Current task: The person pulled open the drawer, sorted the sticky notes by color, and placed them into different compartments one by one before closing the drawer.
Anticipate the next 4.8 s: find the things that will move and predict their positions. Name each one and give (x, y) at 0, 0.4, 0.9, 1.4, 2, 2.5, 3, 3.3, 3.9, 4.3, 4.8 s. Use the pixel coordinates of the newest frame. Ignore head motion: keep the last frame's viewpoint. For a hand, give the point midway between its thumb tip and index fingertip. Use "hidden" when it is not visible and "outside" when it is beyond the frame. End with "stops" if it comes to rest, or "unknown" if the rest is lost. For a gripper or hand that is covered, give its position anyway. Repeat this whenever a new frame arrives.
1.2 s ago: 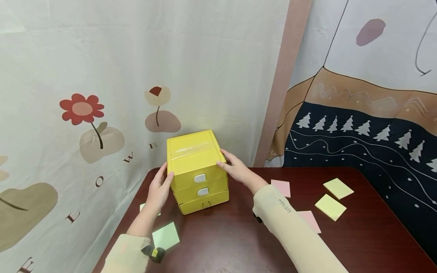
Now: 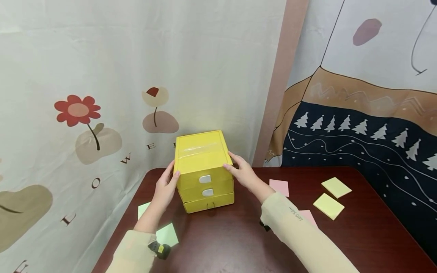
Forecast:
yellow drawer cabinet: (204, 171) (212, 170) (221, 170) (228, 169) (235, 169) (242, 169) (246, 169) stops
yellow top drawer with white handle: (205, 178) (212, 178) (221, 178) (228, 178) (235, 178) (242, 177) (247, 177) stops
left hand: (170, 165) (178, 165) (188, 163) (196, 162) (203, 160) (209, 161) (214, 160) (214, 160) unknown
right hand: (220, 158) (228, 159) (238, 159) (245, 160) (253, 160) (261, 161) (266, 160) (266, 160) (263, 153) stops

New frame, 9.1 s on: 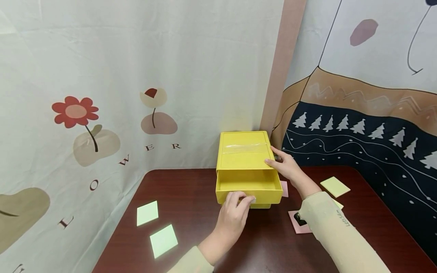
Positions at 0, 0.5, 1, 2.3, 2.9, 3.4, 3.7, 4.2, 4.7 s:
green sticky note pad: (164, 241) (164, 241) (164, 241) (166, 239) (166, 239) (165, 235) (164, 234) (167, 226) (172, 212)
left hand: (248, 201) (248, 201) (239, 199) (158, 236) (157, 241) (156, 234) (152, 228) (155, 221) (162, 214)

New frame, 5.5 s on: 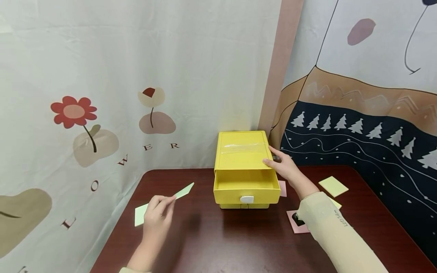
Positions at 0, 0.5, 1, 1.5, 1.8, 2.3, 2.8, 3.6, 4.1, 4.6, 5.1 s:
green sticky note pad: (182, 193) (195, 185) (210, 182) (224, 183) (229, 182) (236, 179) (239, 176) (239, 177) (238, 183) stops
left hand: (168, 199) (180, 193) (196, 188) (211, 188) (218, 186) (224, 181) (228, 178) (228, 176) (226, 176) (226, 172) (214, 164)

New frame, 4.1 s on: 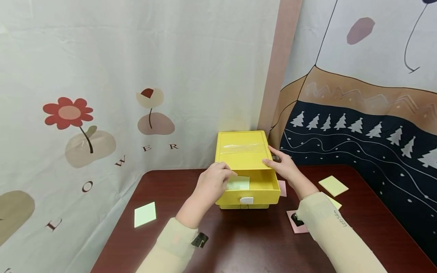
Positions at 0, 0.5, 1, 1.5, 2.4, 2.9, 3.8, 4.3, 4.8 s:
left hand: (225, 176) (225, 173) (213, 164) (195, 169) (171, 186) (158, 195) (141, 208) (136, 213) (140, 218)

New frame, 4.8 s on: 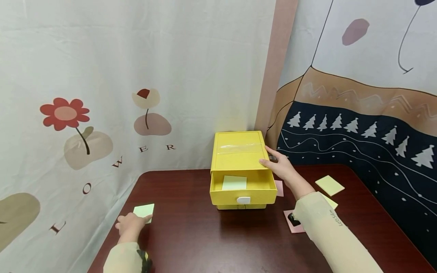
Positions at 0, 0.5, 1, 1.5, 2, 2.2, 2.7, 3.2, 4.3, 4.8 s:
green sticky note pad: (144, 212) (144, 212) (149, 210) (152, 207) (151, 204) (152, 202) (160, 195) (167, 191) (182, 177) (194, 173)
left hand: (136, 220) (134, 217) (136, 208) (136, 205) (139, 205) (141, 204) (148, 200) (155, 197) (172, 185) (182, 184)

